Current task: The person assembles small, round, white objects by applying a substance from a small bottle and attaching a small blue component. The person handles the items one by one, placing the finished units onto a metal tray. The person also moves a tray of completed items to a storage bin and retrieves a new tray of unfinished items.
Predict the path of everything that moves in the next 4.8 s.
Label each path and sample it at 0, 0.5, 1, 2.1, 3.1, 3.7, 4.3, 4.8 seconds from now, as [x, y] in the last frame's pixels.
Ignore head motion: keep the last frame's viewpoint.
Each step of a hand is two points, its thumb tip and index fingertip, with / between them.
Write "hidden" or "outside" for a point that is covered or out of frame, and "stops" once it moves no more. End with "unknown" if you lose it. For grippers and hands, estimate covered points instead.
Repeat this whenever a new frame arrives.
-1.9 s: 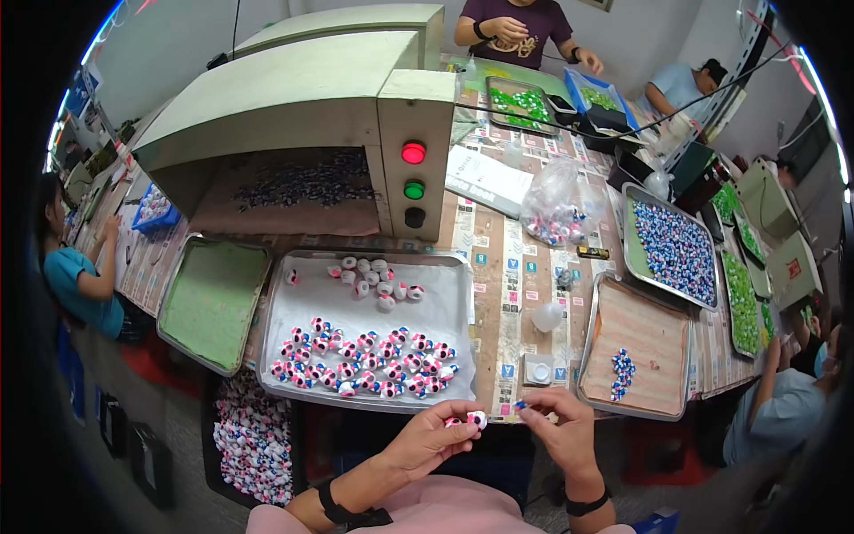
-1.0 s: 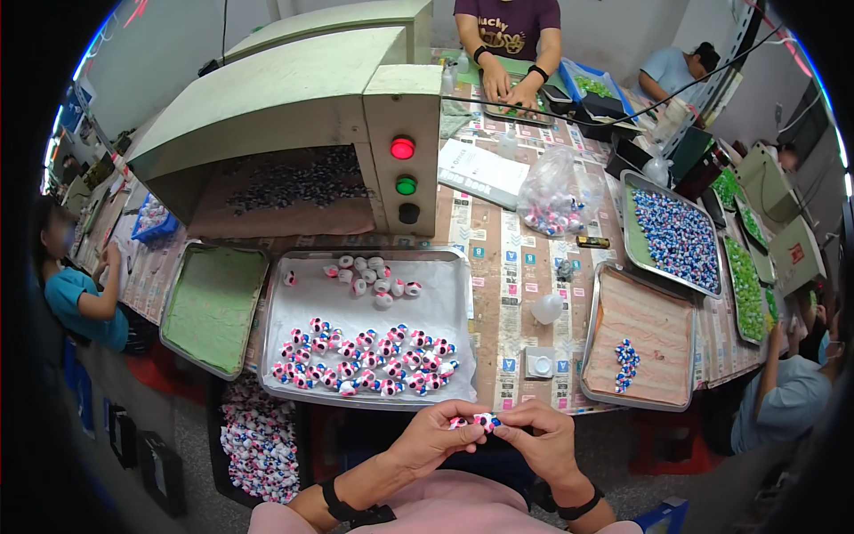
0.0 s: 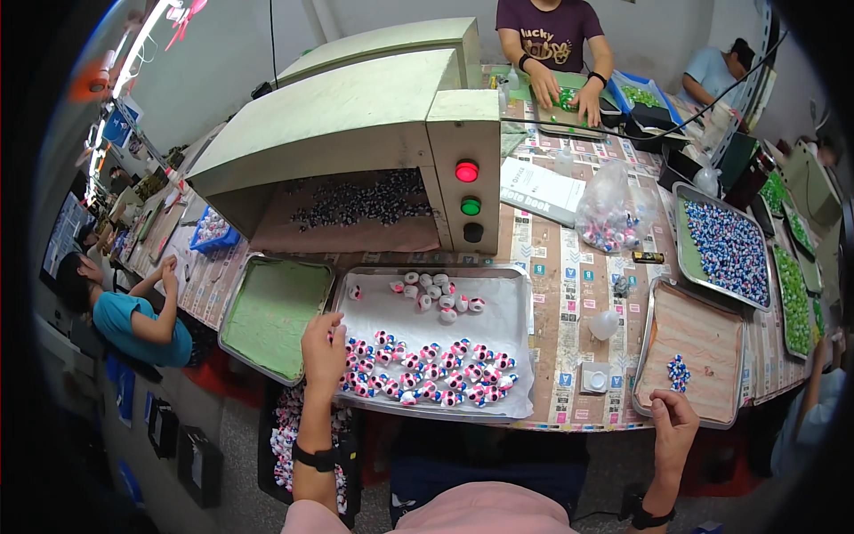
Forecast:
white and pink toy head: [355, 292] [360, 295] [395, 333] [525, 423] [521, 436] [523, 433] [524, 433] [534, 431]
small blue toy body: hidden hidden [673, 376] hidden [611, 402] [614, 396] [601, 381] [564, 425]
left hand: [343, 330]/[339, 316] [360, 303]/[353, 290] [388, 334]/[390, 327] [526, 421]/[541, 408] [509, 436]/[530, 422] [514, 436]/[531, 421] [516, 436]/[532, 423] [524, 436]/[538, 420]
right hand: [656, 402]/[656, 396] [681, 396]/[681, 390] [666, 380]/[671, 370] [672, 375]/[676, 361] [614, 410]/[612, 396] [615, 405]/[616, 395] [604, 384]/[605, 377] [568, 432]/[571, 418]

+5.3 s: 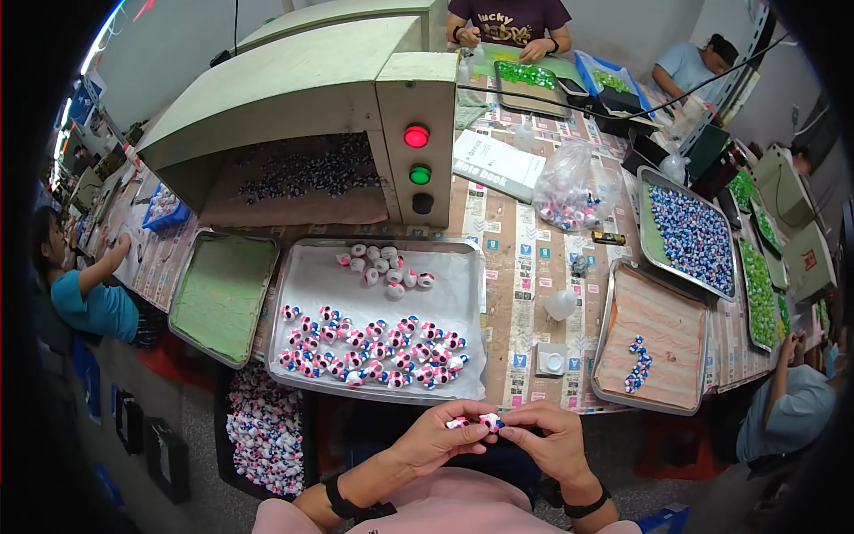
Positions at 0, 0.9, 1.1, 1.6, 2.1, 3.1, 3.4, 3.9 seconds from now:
white and pink toy head: [488, 422] [366, 312] [363, 312] [355, 312] stops
small blue toy body: [500, 423] hidden hidden [364, 310] stops
white and pink toy head: hidden hidden hidden [436, 406] [479, 407] [477, 418] [483, 415] [489, 420]
small blue toy body: hidden hidden hidden [630, 352] [625, 357] [558, 363] [543, 384] [501, 418]
white and pink toy head: hidden hidden hidden [408, 431] [439, 437] hidden hidden hidden
left hand: [482, 427]/[494, 410] [368, 318]/[363, 303] [347, 319]/[349, 304] [433, 407]/[449, 396] [470, 413]/[487, 398] [469, 420]/[483, 405] [474, 420]/[488, 404] [480, 424]/[492, 408]
right hand: [506, 431]/[505, 416] [616, 383]/[614, 371] [640, 372]/[641, 362] [629, 356]/[633, 347] [620, 362]/[620, 353] [561, 371]/[563, 362] [548, 393]/[549, 381] [508, 425]/[506, 413]

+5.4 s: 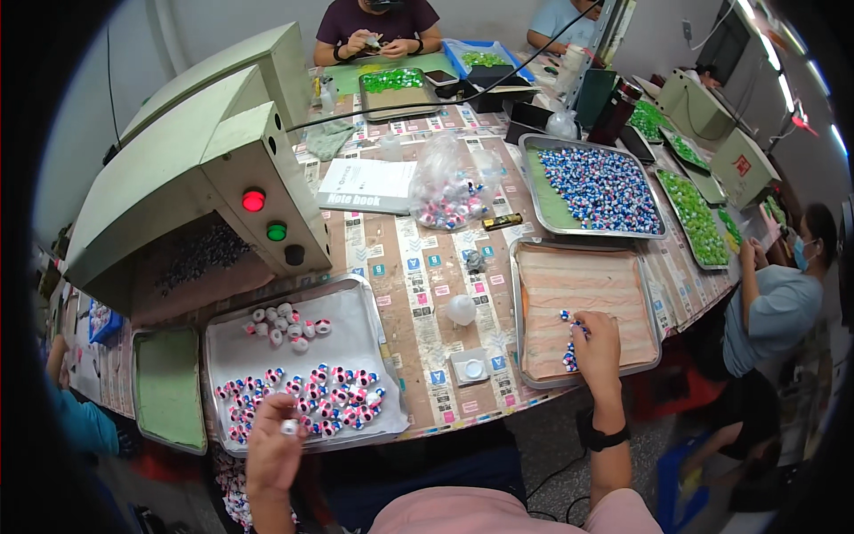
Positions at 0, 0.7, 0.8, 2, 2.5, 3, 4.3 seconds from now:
white and pink toy head: [290, 427] [407, 433] [409, 433] [432, 435] [433, 441] [395, 430] hidden
small blue toy body: [576, 322] [513, 378] [511, 378] [448, 432] [445, 439] [408, 428] hidden
left hand: [298, 434]/[287, 401] [404, 439]/[413, 420] [405, 440]/[414, 421] [428, 444]/[434, 425] [429, 449]/[435, 428] [389, 439]/[392, 418] [271, 332]/[265, 313]
right hand: [580, 330]/[579, 318] [514, 388]/[512, 376] [511, 387]/[509, 376] [456, 437]/[452, 423] [450, 445]/[445, 430] [446, 444]/[440, 423] [574, 358]/[573, 347]

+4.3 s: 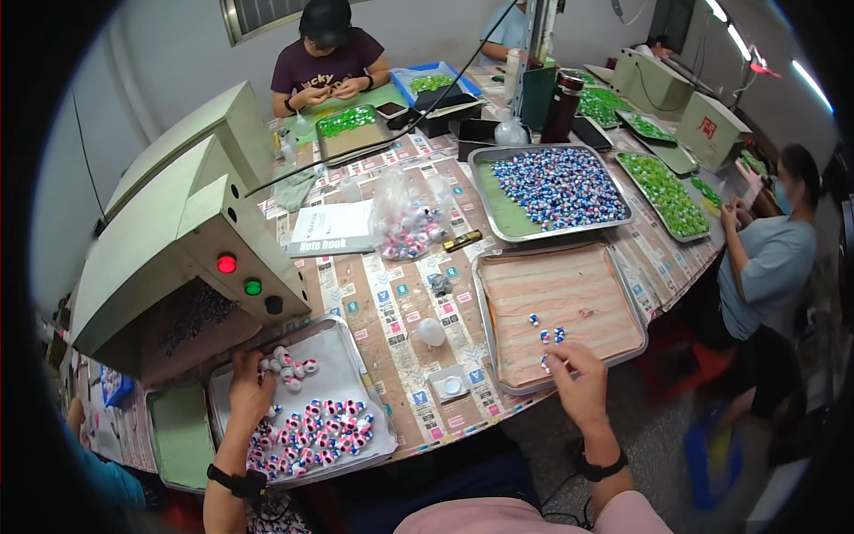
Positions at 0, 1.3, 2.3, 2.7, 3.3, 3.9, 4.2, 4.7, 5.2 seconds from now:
handful of white and pink toy heads: [266, 366] [305, 435] [380, 479] [397, 481] [408, 479] [401, 479] [341, 468] [250, 442] [383, 474]
small blue toy body: [546, 360] [506, 380] [462, 381] [459, 382] [428, 448] [427, 454] [367, 449] hidden hidden
small blue toy body: hidden hidden hidden hidden hidden hidden hidden [545, 336] [467, 385]
left hand: [270, 375]/[262, 358] [285, 412]/[303, 397] [368, 455]/[386, 439] [392, 459]/[408, 443] [402, 450]/[415, 438] [411, 460]/[418, 449] [350, 449]/[352, 440] [261, 431]/[253, 419] [378, 446]/[394, 436]
right hand: [552, 360]/[550, 350] [505, 391]/[504, 377] [470, 386]/[465, 377] [468, 387]/[464, 379] [435, 454]/[428, 439] [432, 463]/[426, 449] [481, 405]/[477, 392] [542, 343]/[541, 330] [472, 390]/[467, 381]

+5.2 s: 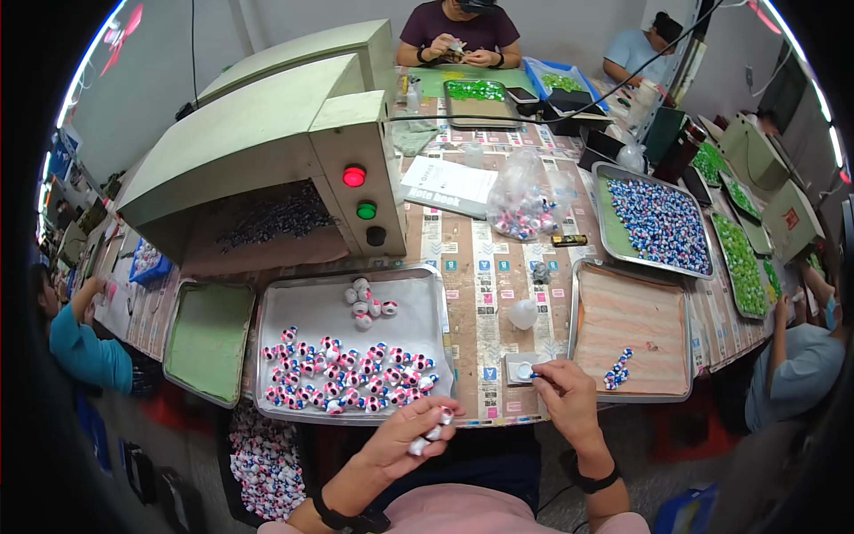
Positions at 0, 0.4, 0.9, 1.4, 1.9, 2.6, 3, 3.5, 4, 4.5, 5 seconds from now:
handful of white and pink toy heads: [427, 438] [443, 440] [445, 449] [443, 439] [320, 396] [336, 416] [332, 404] [369, 424] [434, 446] [442, 446] [444, 455]
small blue toy body: [535, 375] [528, 371] [496, 412] [488, 421] [357, 377] hidden hidden hidden hidden hidden hidden
small blue toy body: hidden hidden hidden hidden hidden [607, 362] [554, 383] [541, 379] [527, 373] [528, 375] [493, 422]
left hand: [435, 409]/[452, 403] [455, 414]/[471, 401] [467, 424]/[477, 405] [472, 433]/[481, 416] [352, 390]/[349, 370] [354, 396]/[363, 380] [349, 395]/[355, 381] [388, 410]/[383, 392] [446, 420]/[459, 417] [454, 416]/[473, 407] [462, 424]/[475, 415]
right hand: [538, 381]/[537, 371] [532, 376]/[531, 368] [503, 415]/[500, 400] [493, 427]/[489, 411] [630, 358]/[629, 345] [602, 371]/[605, 358] [554, 392]/[552, 377] [544, 385]/[542, 372] [532, 377]/[531, 368] [532, 382]/[531, 369] [499, 429]/[498, 413]

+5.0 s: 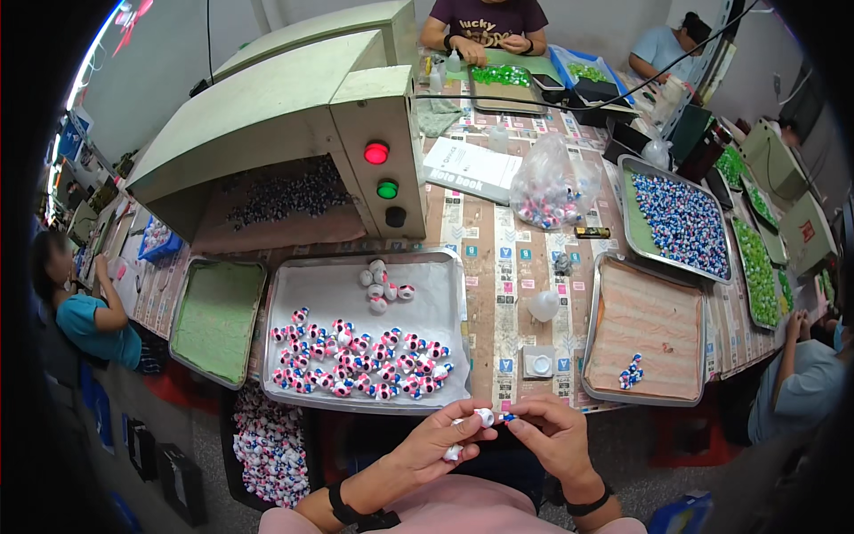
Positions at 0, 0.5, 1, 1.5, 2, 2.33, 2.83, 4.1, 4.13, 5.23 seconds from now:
small translucent squeeze bottle: [544, 304] [544, 304] [544, 304] [545, 306] [583, 386] [578, 393] [574, 390] [584, 370] [584, 364] [556, 310]
handful of white and pink toy heads: [454, 447] [457, 441] [451, 442] [344, 375] [326, 375] [377, 428] [372, 437] [381, 438] [382, 437] [451, 423]
small blue toy body: [507, 417] [497, 424] [490, 428] [372, 362] hidden hidden hidden hidden hidden hidden
left hand: [474, 416]/[488, 407] [481, 424]/[488, 415] [475, 425]/[486, 419] [370, 371]/[367, 358] [347, 360]/[348, 355] [383, 379]/[397, 385] [382, 393]/[393, 397] [389, 404]/[397, 402] [388, 403]/[396, 399] [441, 415]/[463, 411]
right hand: [513, 424]/[512, 407] [501, 431]/[502, 415] [499, 432]/[498, 416] [540, 316]/[554, 291] [571, 389]/[586, 363] [564, 397]/[585, 379] [563, 394]/[581, 377] [570, 376]/[588, 359] [571, 369]/[589, 352] [636, 357]/[638, 344]

